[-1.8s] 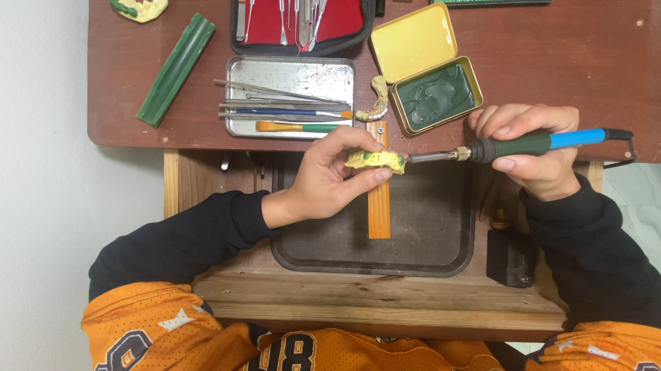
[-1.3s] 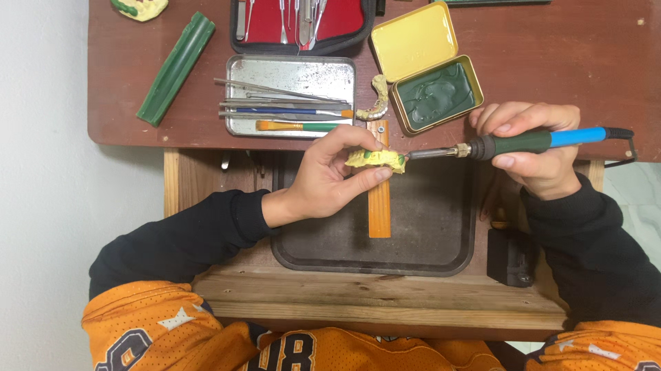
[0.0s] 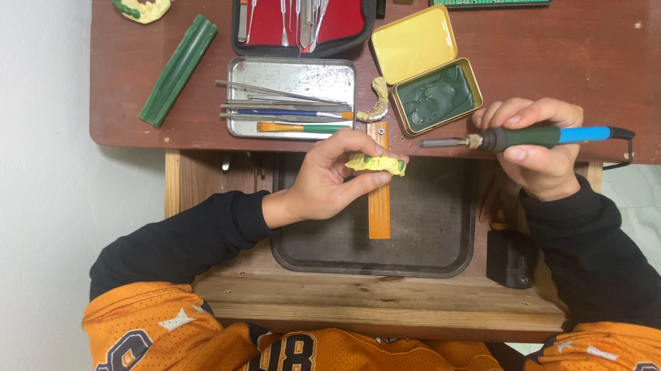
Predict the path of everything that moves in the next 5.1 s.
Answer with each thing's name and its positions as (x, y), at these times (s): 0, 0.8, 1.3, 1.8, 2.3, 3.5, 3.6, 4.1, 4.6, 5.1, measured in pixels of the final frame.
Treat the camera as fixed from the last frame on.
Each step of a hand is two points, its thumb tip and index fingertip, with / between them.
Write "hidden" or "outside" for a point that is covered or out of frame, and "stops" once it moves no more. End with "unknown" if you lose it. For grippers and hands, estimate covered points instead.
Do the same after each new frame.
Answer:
yellow dental cast with green wax: (377, 164) (379, 156) (388, 162) (391, 168) (387, 168) stops
blue and green soldering iron: (521, 137) (536, 109) (531, 110) (531, 110) (543, 113) (512, 145) stops
left hand: (385, 178)/(378, 158) (391, 193)/(385, 131) (391, 188)/(397, 134) (393, 201)/(401, 140) (394, 200)/(398, 136) stops
right hand: (509, 153)/(511, 127) (511, 106)/(528, 98) (503, 103)/(517, 100) (504, 106)/(520, 100) (518, 114)/(534, 101) (496, 162)/(498, 137) stops

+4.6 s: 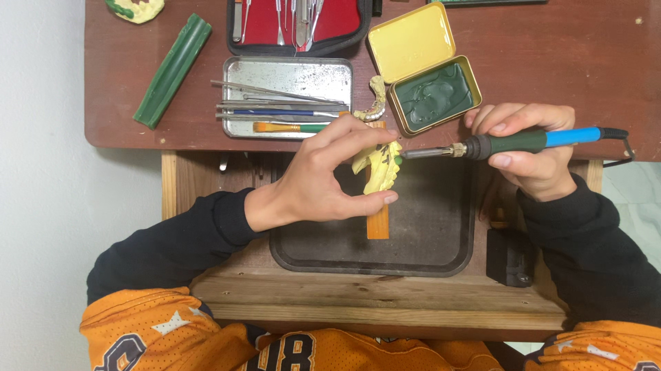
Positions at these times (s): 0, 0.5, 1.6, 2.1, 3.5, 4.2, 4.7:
blue and green soldering iron: (510, 142) (510, 142) (530, 108) (530, 109) (514, 142) stops
left hand: (392, 195)/(393, 135) (392, 195)/(393, 137) (393, 193)/(398, 131) (391, 190)/(397, 131) (380, 178)/(397, 133) stops
right hand: (495, 161)/(498, 135) (495, 160)/(498, 135) (504, 105)/(517, 98) (504, 105)/(518, 99) (497, 162)/(500, 136) stops

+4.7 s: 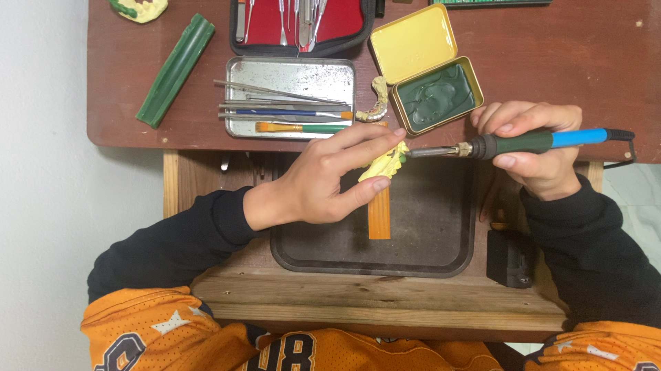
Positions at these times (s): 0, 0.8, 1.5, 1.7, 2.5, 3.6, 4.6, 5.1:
blue and green soldering iron: (515, 143) (515, 142) (515, 140) (515, 140) (532, 114) (535, 114) (515, 149) (514, 150)
left hand: (382, 179)/(399, 135) (382, 179)/(400, 135) (381, 179)/(400, 135) (382, 179)/(400, 135) (391, 189)/(402, 148) (381, 174)/(401, 152) stops
right hand: (499, 162)/(503, 136) (499, 160)/(504, 134) (500, 159)/(503, 133) (501, 158)/(503, 133) (507, 112)/(520, 104) (510, 110)/(524, 107) (496, 168)/(498, 142) (495, 167)/(497, 141)

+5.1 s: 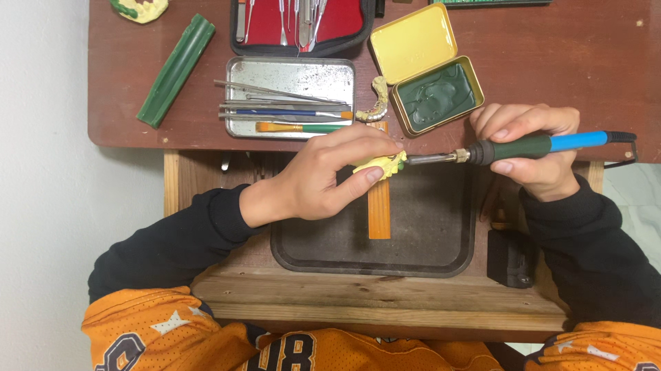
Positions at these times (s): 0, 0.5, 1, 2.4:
blue and green soldering iron: (513, 149) (513, 149) (513, 149) (544, 117)
right hand: (495, 167)/(497, 141) (494, 167)/(497, 141) (496, 167)/(497, 141) (526, 115)/(534, 102)

